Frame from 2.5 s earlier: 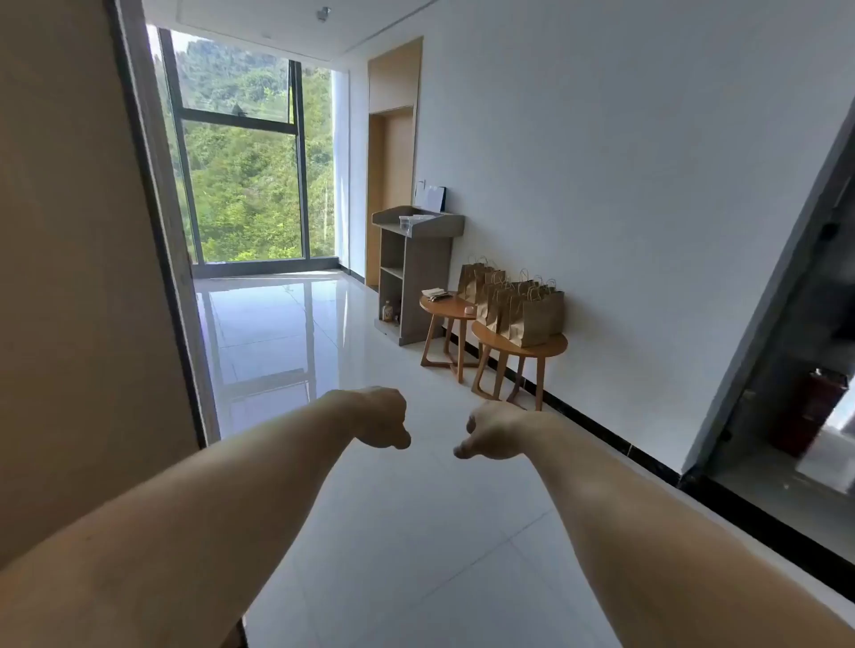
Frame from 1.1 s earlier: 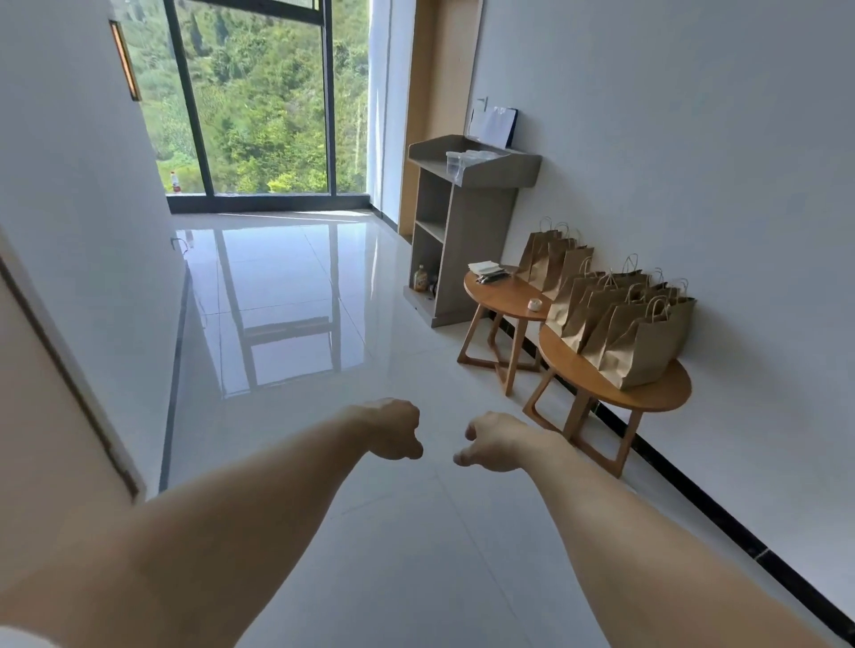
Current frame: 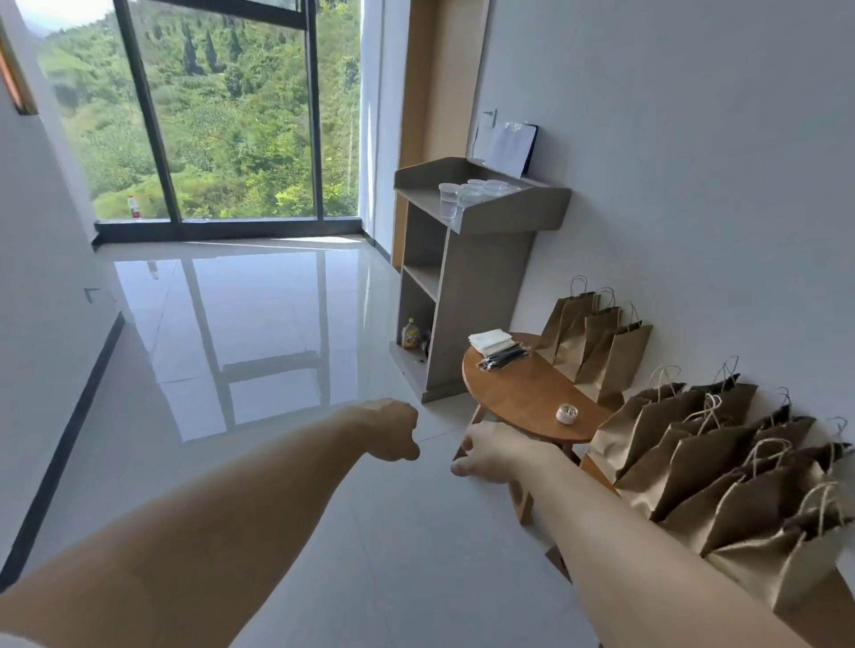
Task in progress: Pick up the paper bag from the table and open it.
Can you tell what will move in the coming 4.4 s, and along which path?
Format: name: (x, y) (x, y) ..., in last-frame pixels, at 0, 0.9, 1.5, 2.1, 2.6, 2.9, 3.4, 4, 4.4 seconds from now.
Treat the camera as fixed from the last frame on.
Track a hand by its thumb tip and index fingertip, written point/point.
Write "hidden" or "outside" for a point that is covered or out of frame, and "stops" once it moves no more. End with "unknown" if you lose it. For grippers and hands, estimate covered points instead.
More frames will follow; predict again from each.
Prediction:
brown paper bag: (616, 361) (616, 361) (616, 361) (616, 361) (615, 350) (599, 340) (549, 352) (537, 352) (532, 346)
left hand: (416, 447)/(407, 424) (507, 290)/(502, 289) (567, 287)/(566, 292) (606, 310)/(605, 314) (619, 311)/(607, 314) (604, 303)/(591, 307) (530, 317)/(530, 322) (531, 332)/(540, 334) (543, 295)/(549, 294)
right hand: (451, 466)/(465, 458) (519, 304)/(524, 307) (574, 301)/(582, 297) (626, 323)/(627, 323) (638, 324)/(634, 318) (616, 308)/(610, 301) (566, 330)/(569, 332) (544, 331)/(560, 338) (563, 310)/(576, 307)

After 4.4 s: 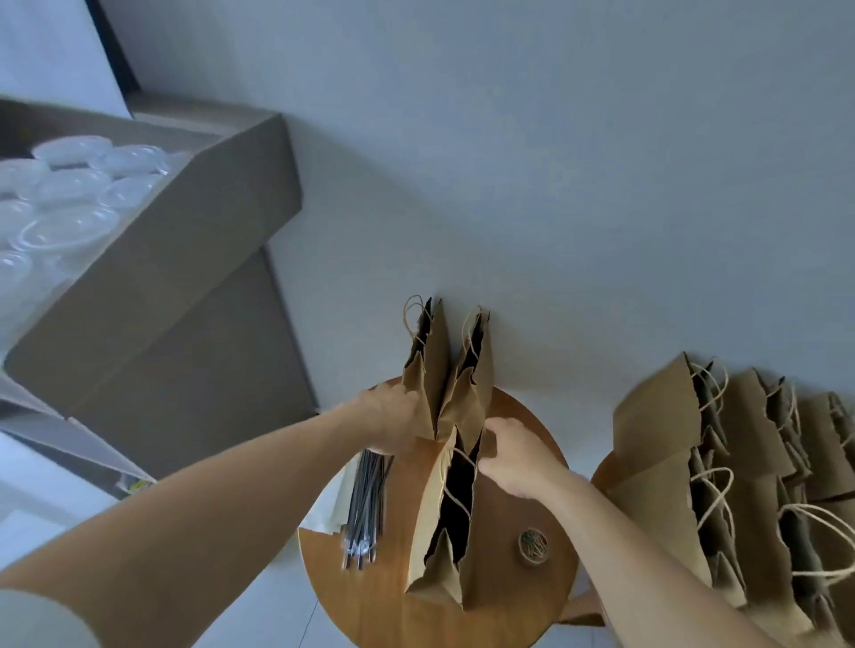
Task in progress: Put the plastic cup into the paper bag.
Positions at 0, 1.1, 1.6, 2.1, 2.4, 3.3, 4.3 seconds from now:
clear lidded plastic cup: (72, 156) (72, 156) (53, 216) outside (53, 81) (494, 385) (467, 410)
left hand: (414, 435)/(412, 408) outside outside outside outside (427, 393)/(439, 359) (457, 510)/(426, 510)
right hand: (482, 459)/(484, 416) outside outside outside outside (469, 396)/(492, 309) (456, 418)/(477, 359)

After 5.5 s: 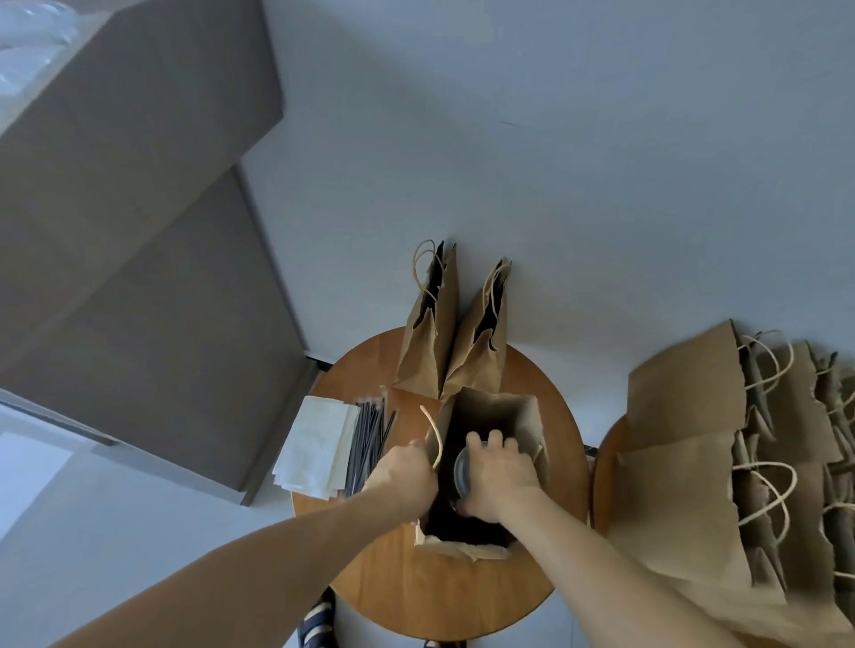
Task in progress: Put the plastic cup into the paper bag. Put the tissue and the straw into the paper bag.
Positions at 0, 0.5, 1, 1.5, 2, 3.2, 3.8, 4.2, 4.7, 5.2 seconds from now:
brown paper bag: (481, 474) (471, 471) (463, 478) (455, 475) stops
clear lidded plastic cup: (466, 474) (457, 481) (447, 488) hidden hidden hidden hidden hidden hidden hidden
white tissue: (313, 446) (313, 446) (313, 446) (313, 446) (313, 446) (325, 430) (343, 401) (364, 350) (427, 329) (546, 327)
black wrapped straw: hidden hidden hidden hidden hidden (384, 446) (386, 392) (363, 359) (420, 340) (533, 331)
left hand: (426, 468)/(423, 464) (407, 473)/(408, 459) (431, 477)/(418, 475) (323, 405)/(332, 391) (288, 419)/(296, 417) (319, 411)/(317, 412) (331, 381)/(336, 375) (361, 334)/(364, 338) (428, 303)/(427, 301) (436, 505)/(437, 453)
right hand: (456, 507)/(469, 442) (436, 499)/(439, 454) (456, 474)/(463, 469) (391, 370)/(386, 379) (325, 444)/(338, 452) (375, 467)/(386, 465) (379, 421)/(382, 421) (359, 384)/(361, 378) (411, 343)/(426, 325) (529, 331)/(538, 335)

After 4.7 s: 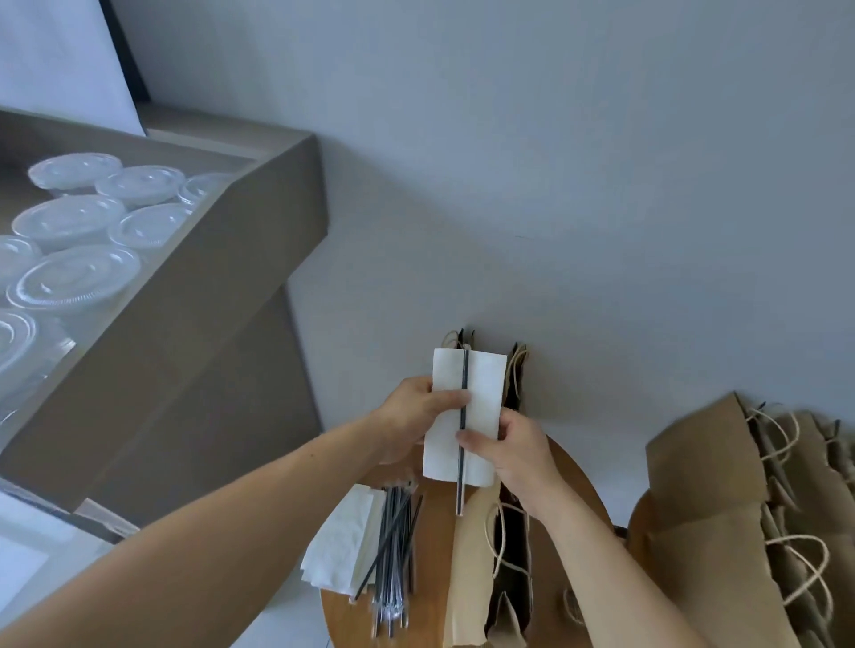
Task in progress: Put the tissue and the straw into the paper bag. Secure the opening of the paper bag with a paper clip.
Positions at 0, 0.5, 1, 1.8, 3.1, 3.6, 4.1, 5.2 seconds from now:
brown paper bag: (490, 568) (490, 566) (501, 588) (501, 558) (495, 567) (508, 558) (514, 554) (515, 555)
white tissue: (465, 415) (569, 409) (504, 460) (480, 559) hidden hidden hidden hidden
black wrapped straw: (462, 428) (559, 414) (505, 460) (481, 531) hidden hidden hidden hidden
left hand: (469, 394)/(467, 392) (485, 596)/(477, 539) (472, 565)/(473, 583) (456, 575)/(459, 589) (504, 588)/(500, 594) (497, 524)/(497, 532) (507, 510)/(505, 516) (502, 510)/(499, 520)
right hand: (455, 430)/(465, 413) (556, 414)/(564, 417) (505, 481)/(513, 465) (483, 556)/(484, 560) (531, 542)/(527, 552) (548, 521)/(555, 519) (604, 488)/(593, 493) (591, 575)/(598, 575)

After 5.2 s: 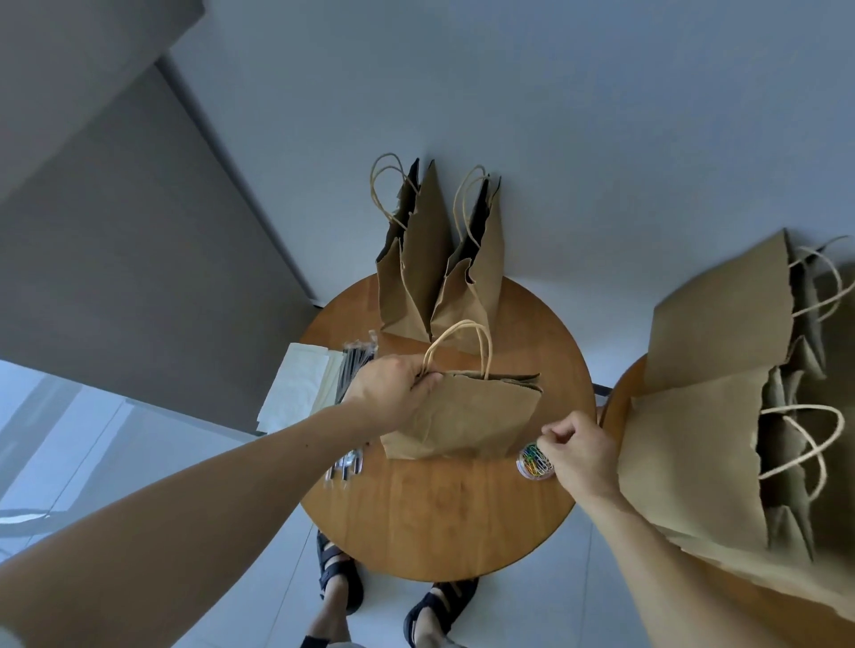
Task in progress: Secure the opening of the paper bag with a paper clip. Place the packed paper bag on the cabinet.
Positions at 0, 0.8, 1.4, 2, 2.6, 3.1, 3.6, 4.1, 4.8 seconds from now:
brown paper bag: (461, 415) (431, 418) (427, 418) (425, 416) (420, 422) (441, 423) (316, 431) outside hidden
red paper clip: (540, 438) (445, 372) (438, 373) (434, 374) (438, 384) (437, 388) (332, 324) outside hidden
left hand: (435, 370)/(434, 381) (433, 369)/(433, 379) (429, 376)/(441, 371) (424, 373)/(436, 374) (423, 379)/(428, 380) (377, 413)/(383, 408) (264, 374)/(270, 366) outside unknown
right hand: (543, 436)/(548, 437) (452, 375)/(465, 381) (446, 368)/(444, 361) (439, 378)/(440, 373) (444, 387)/(439, 373) (495, 401)/(503, 401) (434, 339)/(435, 344) outside unknown

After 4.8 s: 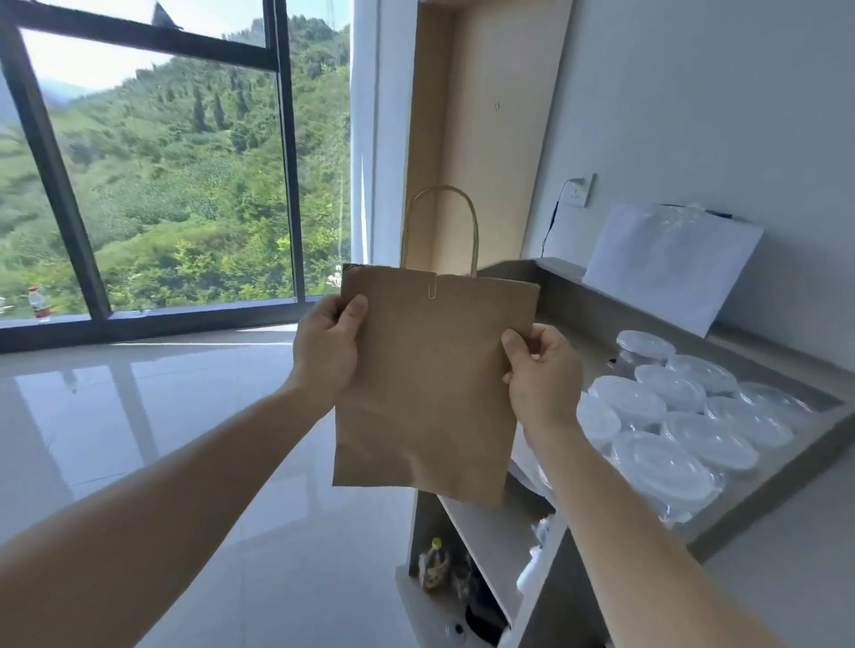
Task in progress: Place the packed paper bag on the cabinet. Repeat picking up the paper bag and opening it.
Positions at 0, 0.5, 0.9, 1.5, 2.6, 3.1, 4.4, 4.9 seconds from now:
brown paper bag: (430, 382) (413, 289) (449, 263) (497, 261) (499, 263) (486, 240) hidden hidden
red paper clip: (433, 286) (416, 224) (465, 221) (516, 233) hidden hidden hidden hidden
left hand: (360, 295)/(367, 315) (366, 237)/(371, 247) (426, 232)/(415, 249) (487, 242)/(482, 251) (505, 243)/(512, 221) (568, 281)/(577, 270) outside outside
right hand: (510, 330)/(508, 335) (474, 249)/(470, 247) (508, 238)/(500, 245) (544, 246)/(538, 252) (530, 259)/(538, 263) (607, 309)/(630, 315) outside outside

